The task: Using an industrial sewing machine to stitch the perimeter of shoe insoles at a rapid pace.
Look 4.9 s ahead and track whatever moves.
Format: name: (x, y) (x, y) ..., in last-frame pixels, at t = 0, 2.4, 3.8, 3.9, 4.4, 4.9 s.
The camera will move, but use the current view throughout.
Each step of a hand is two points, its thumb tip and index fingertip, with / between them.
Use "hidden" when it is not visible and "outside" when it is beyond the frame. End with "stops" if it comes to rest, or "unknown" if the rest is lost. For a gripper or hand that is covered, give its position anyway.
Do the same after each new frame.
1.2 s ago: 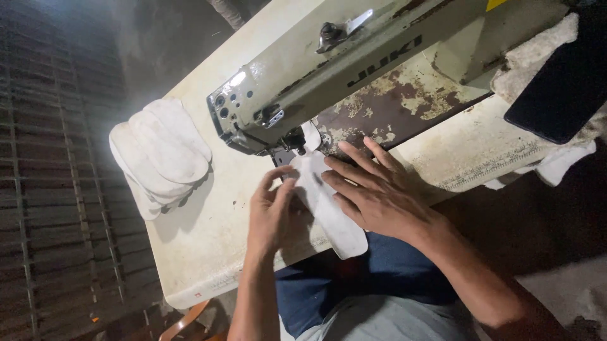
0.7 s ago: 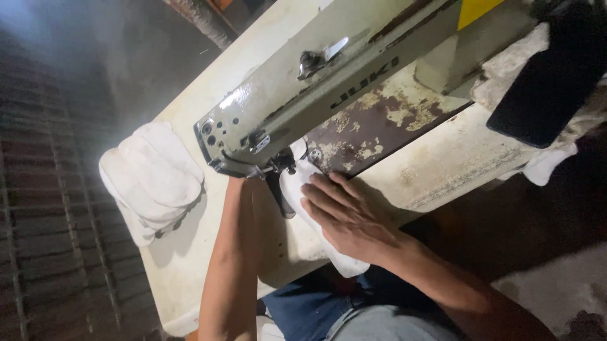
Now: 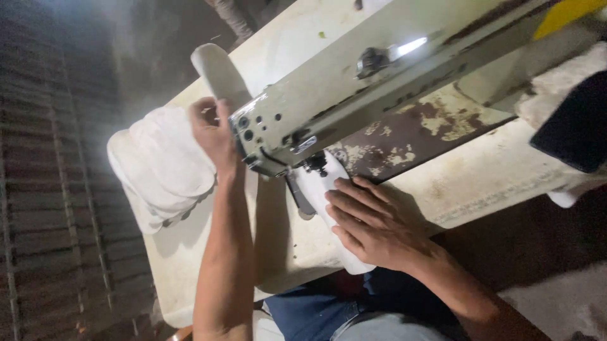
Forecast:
white insole: (223, 83) (174, 159) stops
white insole: (332, 210) (304, 177) (313, 171) (313, 170) (272, 89) (272, 89)
white insole: hidden outside (355, 254) (356, 250) (347, 230) (340, 219)
left hand: (220, 103)/(214, 102) outside (339, 272)/(342, 255) (340, 267)/(342, 250) (333, 248)/(332, 229) (272, 188)/(279, 186)
right hand: (332, 227)/(330, 211) (343, 214)/(332, 197) (362, 186)/(333, 171) (364, 184)/(333, 169) (353, 203)/(328, 189) (358, 211)/(333, 211)

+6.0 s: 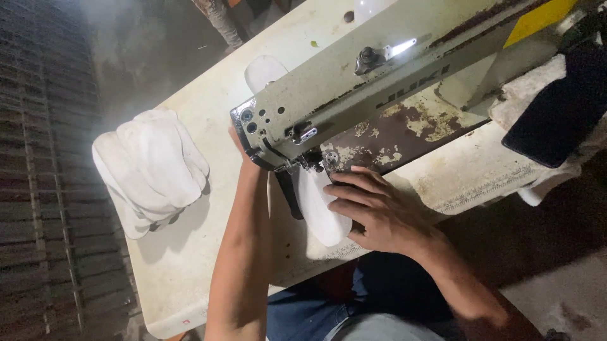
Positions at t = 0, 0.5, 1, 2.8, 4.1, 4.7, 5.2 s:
white insole: (267, 76) (183, 113) (156, 158) (156, 158) (156, 158) (156, 158) hidden
white insole: (321, 197) (311, 191) (311, 182) (289, 134) (269, 70) (234, 84) (165, 148)
white insole: hidden hidden hidden outside (328, 207) (320, 202) (316, 190)
left hand: (268, 112)/(261, 113) (185, 122)/(174, 120) outside outside (260, 169)/(261, 169) (235, 112)/(232, 120) (82, 230)/(54, 229)
right hand: (349, 220)/(332, 212) (343, 212)/(332, 211) (341, 211)/(334, 204) (341, 193)/(333, 183) (346, 209)/(328, 205) (353, 216)/(329, 207) (345, 219)/(329, 205)

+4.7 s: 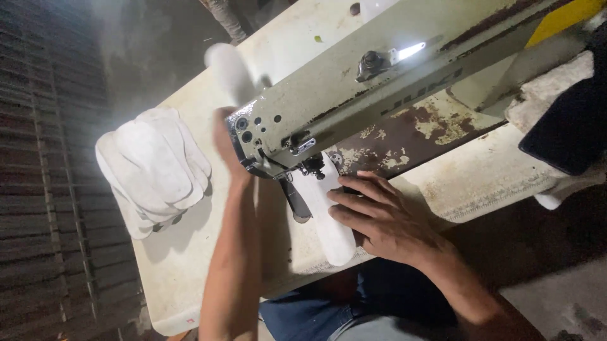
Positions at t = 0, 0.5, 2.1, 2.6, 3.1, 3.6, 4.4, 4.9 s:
white insole: (235, 83) (167, 149) stops
white insole: (324, 207) (320, 195) (302, 162) (293, 151) (287, 141) (261, 78) stops
grey-beige insole: hidden hidden hidden hidden outside (350, 268) (351, 246) (347, 234)
left hand: (237, 112)/(234, 121) (85, 235)/(56, 235) unknown
right hand: (359, 221)/(333, 212) (350, 224)/(334, 211) (338, 201)/(332, 194) (328, 210)/(326, 192) (332, 213)/(327, 178) (352, 202)/(326, 189) (358, 198)/(333, 192) (353, 208)/(333, 201)

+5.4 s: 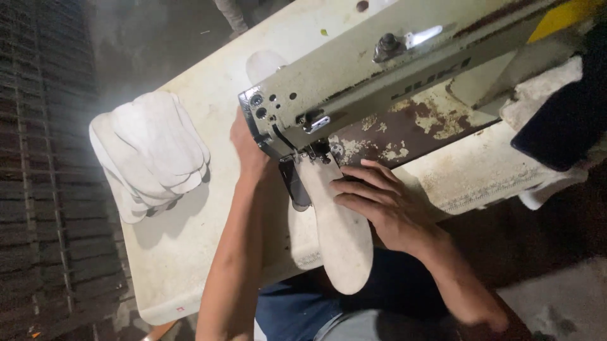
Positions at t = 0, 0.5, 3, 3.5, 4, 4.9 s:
white insole: (266, 70) (230, 116) (154, 143) stops
grey-beige insole: (335, 218) (330, 209) (315, 144) (302, 136) (287, 121) (268, 58)
off-white insole: hidden hidden hidden hidden (175, 310) (331, 224)
left hand: (267, 125)/(257, 113) (233, 127)/(217, 120) unknown
right hand: (359, 205)/(335, 198) (346, 214)/(331, 204) (350, 182)/(341, 178) (328, 206)/(323, 185) (326, 203)/(322, 165) (354, 189)/(326, 177)

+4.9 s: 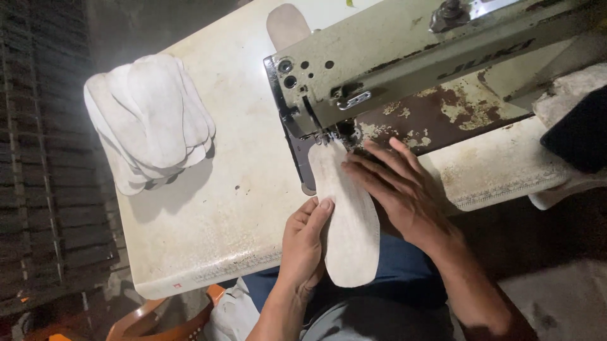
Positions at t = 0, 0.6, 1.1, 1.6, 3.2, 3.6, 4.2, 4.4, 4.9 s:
grey-beige insole: (288, 33) (288, 33) (255, 50) (159, 106) stops
off-white insole: (345, 213) (331, 195) (329, 182) (333, 172) (294, 123) (287, 113) (137, 163) stops
white insole: hidden hidden hidden hidden hidden (178, 336) (347, 230) (352, 224) (350, 204)
left hand: (330, 201)/(340, 196) (257, 108)/(255, 107) (259, 80)/(250, 83) (64, 221)/(42, 220) unknown
right hand: (372, 178)/(345, 163) (368, 196)/(343, 180) (359, 202)/(341, 194) (356, 196)/(345, 183) (349, 185)/(345, 170) (357, 183)/(351, 168) (354, 190)/(342, 169) (371, 182)/(349, 171) (369, 188)/(343, 178)

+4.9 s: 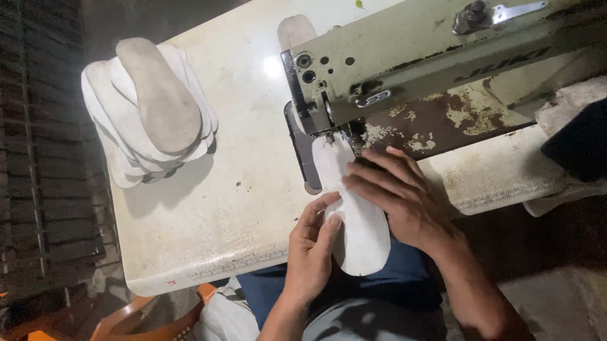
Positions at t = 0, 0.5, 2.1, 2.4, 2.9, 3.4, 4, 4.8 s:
white insole: (351, 204) (341, 191) (330, 157) (335, 147) (333, 138) (326, 132) (322, 129) (328, 144)
white insole: hidden hidden hidden (233, 327) (241, 324) (200, 313) (286, 219) (344, 226)
left hand: (335, 218)/(340, 198) (268, 119)/(270, 88) (151, 295)/(133, 300) (248, 307)/(236, 310) (244, 311)/(246, 313) (164, 303)/(156, 303) (247, 197)/(228, 182) (338, 244)/(341, 218)
right hand: (371, 189)/(345, 178) (367, 199)/(344, 187) (367, 190)/(353, 184) (386, 191)/(365, 182) (380, 183)/(367, 177) (369, 172)/(359, 169) (365, 179)/(356, 166) (355, 188)/(350, 161)

